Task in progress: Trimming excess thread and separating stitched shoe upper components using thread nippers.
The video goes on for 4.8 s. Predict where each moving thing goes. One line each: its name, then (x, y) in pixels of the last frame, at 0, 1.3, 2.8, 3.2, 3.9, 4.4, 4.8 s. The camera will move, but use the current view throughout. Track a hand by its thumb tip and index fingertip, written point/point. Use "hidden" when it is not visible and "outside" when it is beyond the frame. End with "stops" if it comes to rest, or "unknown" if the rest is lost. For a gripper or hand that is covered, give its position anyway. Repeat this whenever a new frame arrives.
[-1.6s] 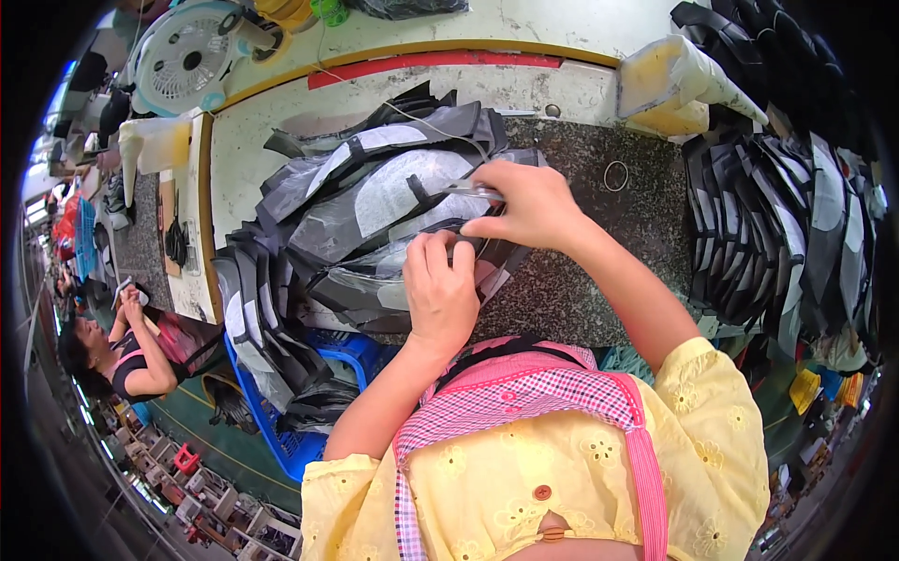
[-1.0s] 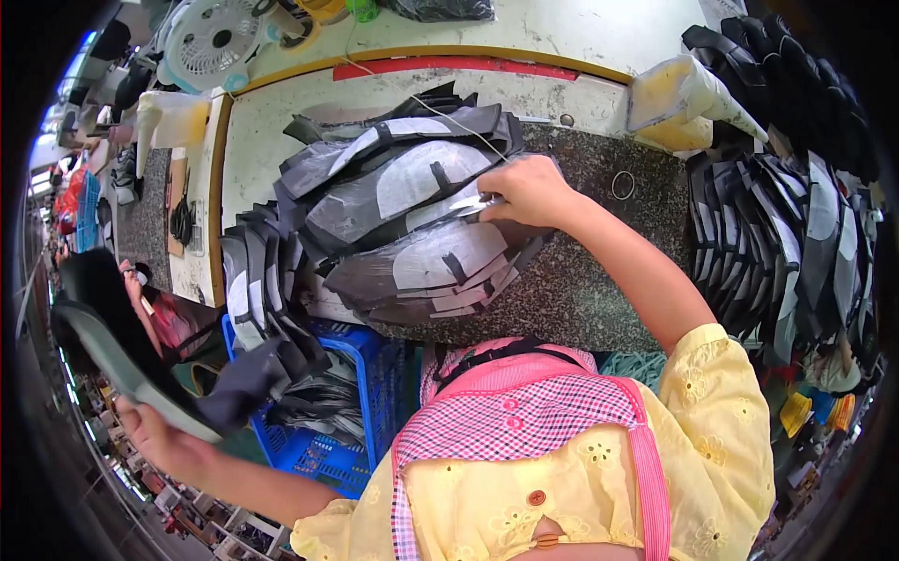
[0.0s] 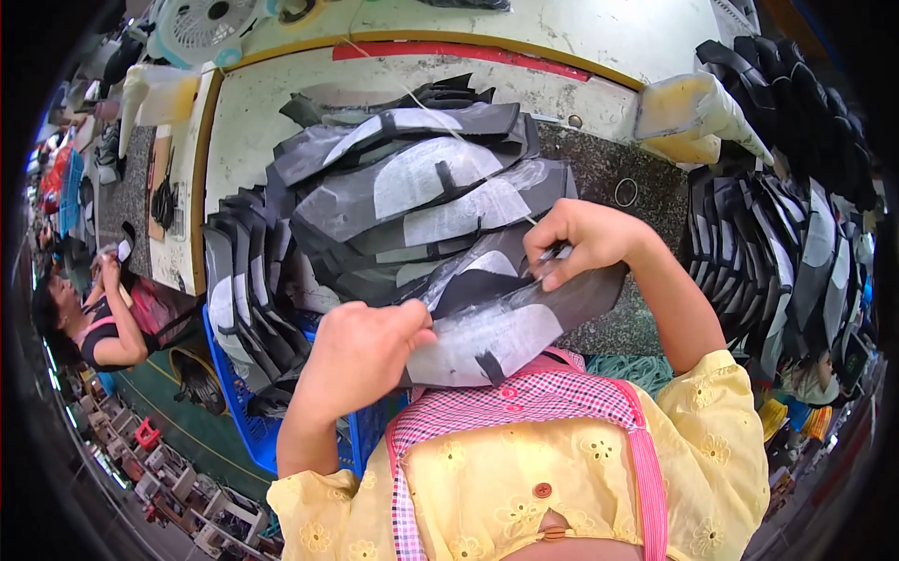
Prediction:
metal thread nippers: (553, 255) (570, 281) (506, 216) (512, 214) (543, 207) (523, 203) (580, 195)
grey and black shoe upper: (485, 337) (408, 273) (425, 264) (427, 262) (435, 259) (430, 261) (429, 251)
thin white tape strip: (471, 161) (454, 164) (441, 164) (447, 161) (497, 161) (508, 134) (508, 123)
left hand: (429, 343)/(413, 337) (460, 245)/(466, 207) (371, 252)/(360, 268) (371, 244)/(360, 256) (453, 261)/(450, 229) (490, 252)/(491, 219) (496, 241)/(496, 216)
right hand: (554, 303)/(547, 283) (532, 306)/(541, 306) (490, 224)/(507, 220) (489, 222)/(507, 217) (535, 211)/(541, 201) (505, 206)/(524, 200) (547, 192)/(566, 182)

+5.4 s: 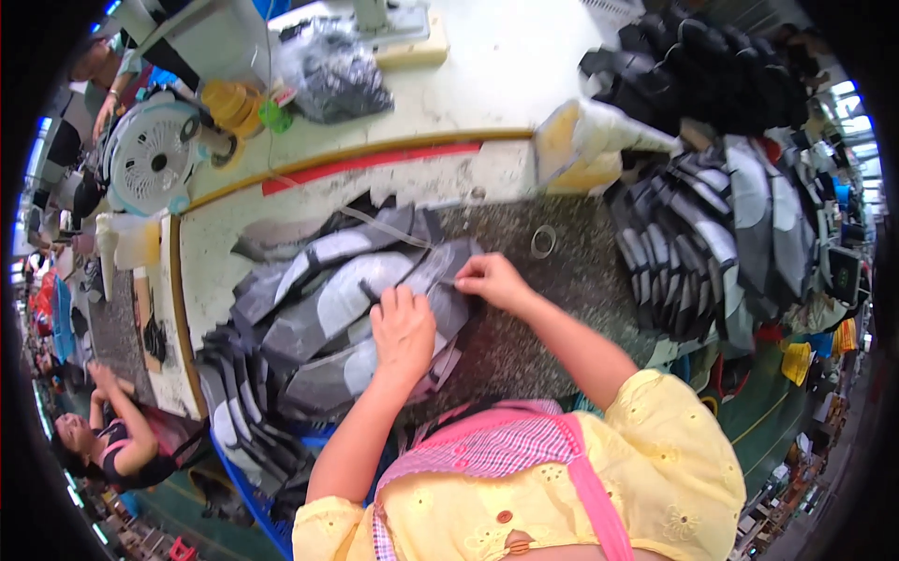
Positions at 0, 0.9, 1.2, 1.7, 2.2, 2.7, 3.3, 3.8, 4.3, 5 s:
metal thread nippers: (471, 276) (442, 301) (482, 203) (415, 184) (364, 324) (346, 334) (341, 315) (437, 267) (478, 243) (492, 236)
grey and black shoe upper: (377, 358) (231, 385) (225, 414) stops
grey and black shoe upper: (320, 255) (320, 255) (320, 255) (330, 258) (319, 264) (336, 257) (323, 277) (370, 365) stops
thin white tape strip: (393, 231) (370, 243) (351, 234) (351, 234) (351, 234) (351, 234) (351, 234) (356, 222) (360, 213) (405, 214)
left hand: (423, 314)/(418, 310) (219, 402)/(215, 403) (225, 326)/(214, 316) (318, 238)/(313, 255) (316, 245)/(300, 259) (323, 237)/(306, 249) (318, 231)/(307, 245) (345, 358)/(331, 361) (336, 195)/(331, 182) (378, 157)/(370, 165)
right hand: (457, 286)/(458, 282) (434, 313)/(432, 296) (463, 207)/(461, 205) (395, 207)/(403, 220) (365, 322)/(342, 306) (357, 324)/(333, 309) (349, 331)/(329, 320) (430, 258)/(426, 258) (457, 239)/(456, 244) (480, 228)/(470, 235)

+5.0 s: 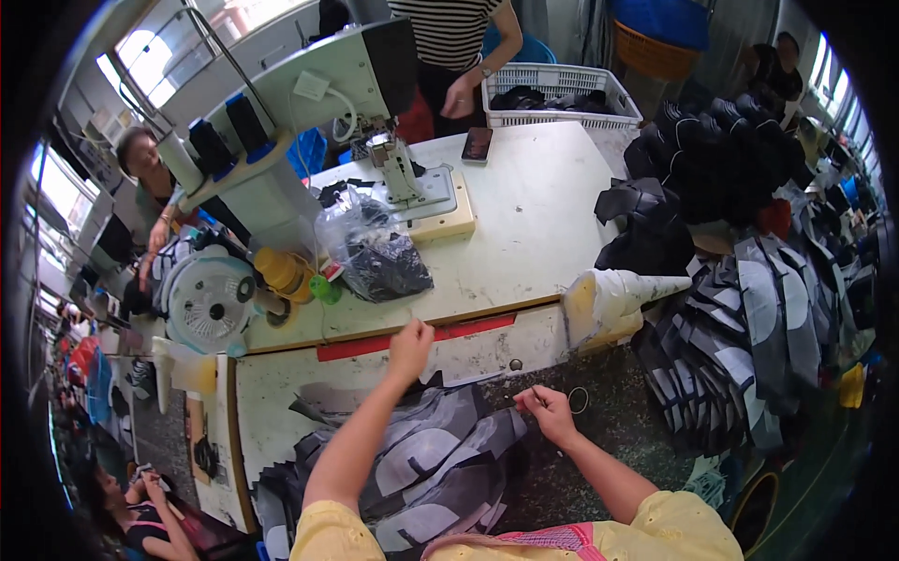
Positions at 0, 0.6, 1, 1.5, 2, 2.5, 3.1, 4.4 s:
metal thread nippers: (537, 400) (507, 525) (558, 457) (537, 502) (483, 492) (440, 503) (461, 462) (499, 456)
thin white tape strip: (457, 386) (485, 508) (494, 455) (497, 488) (458, 470) (446, 452) (458, 414) (441, 429)
left hand: (429, 329)/(422, 336) outside (466, 521)/(463, 519) (466, 545)/(463, 544) (375, 524)/(376, 521) (363, 547)/(355, 548) (392, 506)/(387, 509) (396, 517)/(391, 523)
right hand: (525, 395)/(517, 400) (505, 535)/(488, 530) (542, 468)/(542, 461) (512, 516)/(519, 509) (464, 503)/(466, 499) (440, 510)/(436, 501) (457, 474)/(464, 463) (490, 468)/(498, 468)

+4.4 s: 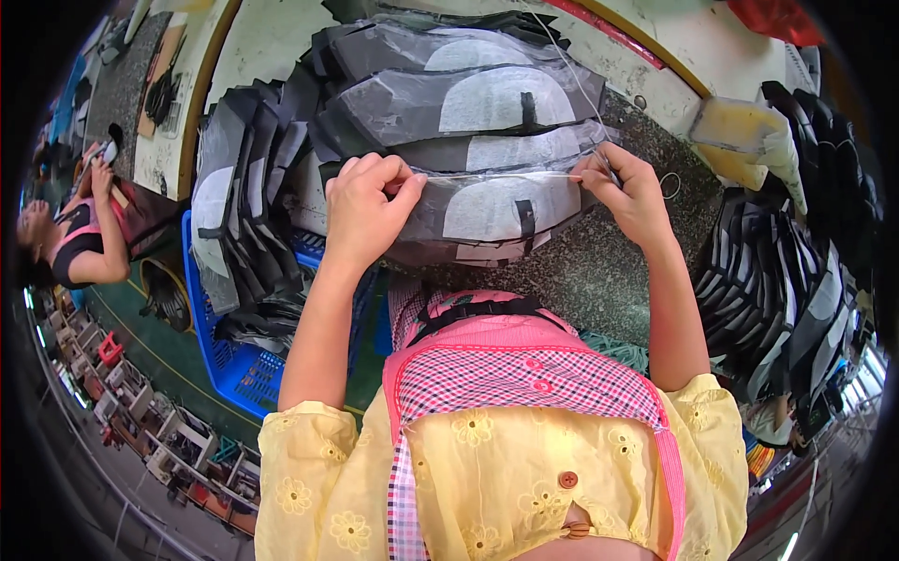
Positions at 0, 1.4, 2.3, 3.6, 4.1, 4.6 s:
metal thread nippers: (608, 170) (591, 153) (594, 163) (656, 175) (626, 193) (563, 205)
grey and black shoe upper: (485, 208) (480, 201) (525, 179) (545, 186) (519, 211) (190, 303)
thin white tape strip: (579, 87) (566, 87) (574, 122) (584, 138) (607, 116) (598, 103)
left hand: (420, 180)/(404, 188) (554, 197)/(561, 171) (571, 173)/(561, 163) (575, 168)/(563, 159) (595, 186)/(591, 171) (103, 275)/(95, 231)
right hand: (587, 176)/(596, 183) (579, 161)/(599, 160) (578, 168)/(597, 159) (651, 184)/(663, 165) (625, 201)/(632, 186) (559, 202)/(564, 183)

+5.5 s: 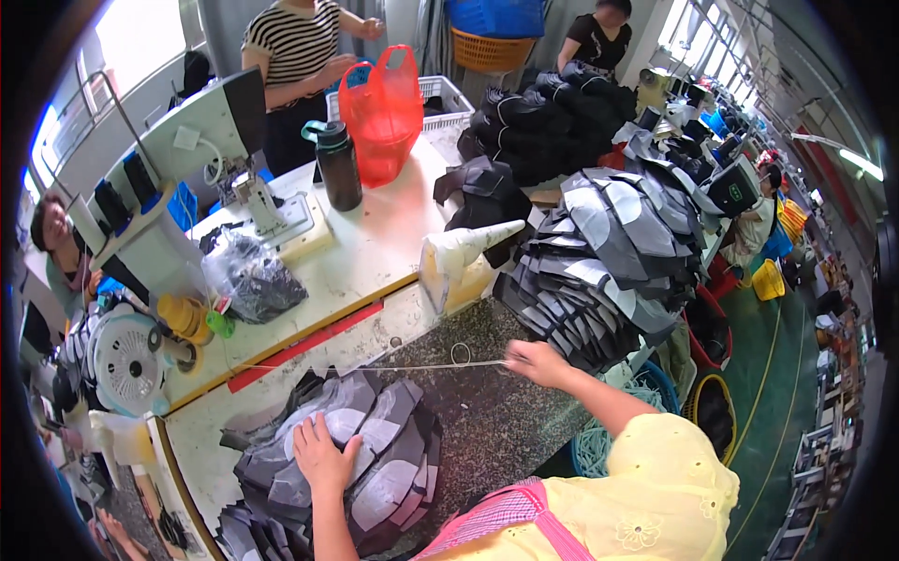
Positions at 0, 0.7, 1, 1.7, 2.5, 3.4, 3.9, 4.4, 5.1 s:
metal thread nippers: (517, 359) (352, 384) (386, 375) (451, 355) (436, 356) (417, 451) (417, 468) (384, 488) (379, 474)
grey and black shoe upper: (382, 488) (382, 488) (382, 488) (382, 488) (382, 488) (382, 488) (382, 488) (379, 514) (381, 510)
thin white tape strip: (428, 366) (314, 384) (333, 432) (412, 369) (399, 360) (400, 426) (388, 433) (381, 446) (383, 444)
left hand: (351, 443)/(317, 420) (355, 436)/(341, 440) (362, 498)/(351, 495) (365, 496)/(359, 478) (360, 491)/(344, 477) (418, 481)/(411, 474) (369, 529)/(385, 540) (335, 530)/(340, 538) (347, 529)/(336, 524)
right hand: (506, 371)/(511, 364) (345, 397)/(349, 398) (332, 423)/(337, 421) (470, 366)/(467, 364) (436, 366)/(439, 358) (417, 470)/(419, 459) (415, 477)/(411, 470) (388, 486)/(378, 482) (383, 480)/(381, 469)

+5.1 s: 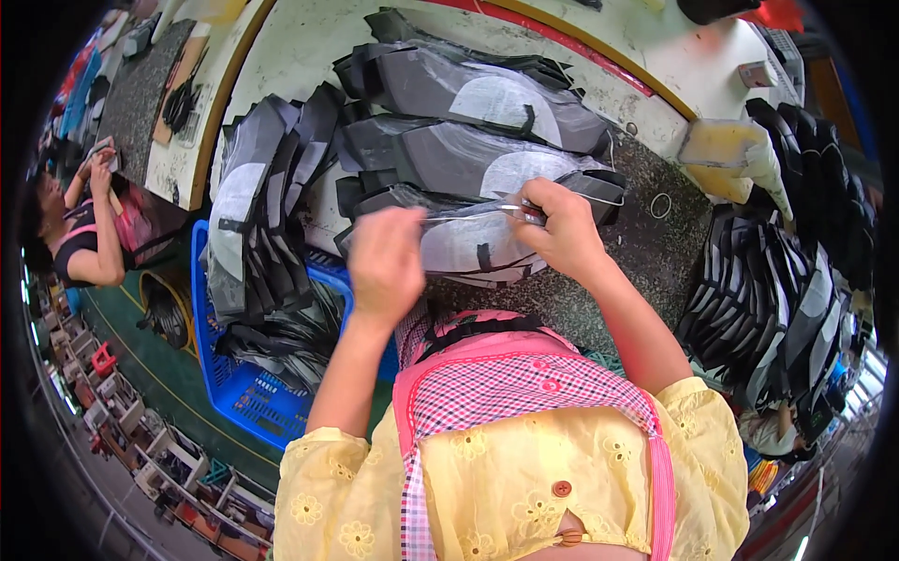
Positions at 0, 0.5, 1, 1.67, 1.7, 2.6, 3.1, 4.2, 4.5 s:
metal thread nippers: (523, 210) (548, 193) (543, 187) (565, 186) (571, 184) (553, 178) hidden (612, 228) (605, 226)
grey and black shoe upper: (466, 241) (462, 239) (462, 238) (456, 238) (461, 239) (501, 238) (491, 258) (500, 250) (501, 248)
thin white tape strip: (597, 199) (593, 165) (588, 137) hidden hidden (610, 148) hidden (612, 159) (613, 160)
left hand: (411, 227)/(408, 211) (505, 234)/(515, 204) (511, 232)/(517, 203) (519, 231)/(529, 201) (520, 230)/(529, 200) (536, 205)/(527, 207) (536, 237)/(516, 241) (565, 219)/(544, 227) (566, 222)/(547, 228)
right hand: (520, 219)/(531, 209) (540, 202)/(557, 190) (536, 194)/(554, 184) (559, 197)/(577, 188) (562, 194)/(579, 184) (548, 197)/(562, 170) (561, 242)/(570, 222) (606, 241)/(615, 223) (602, 235)/(612, 217)

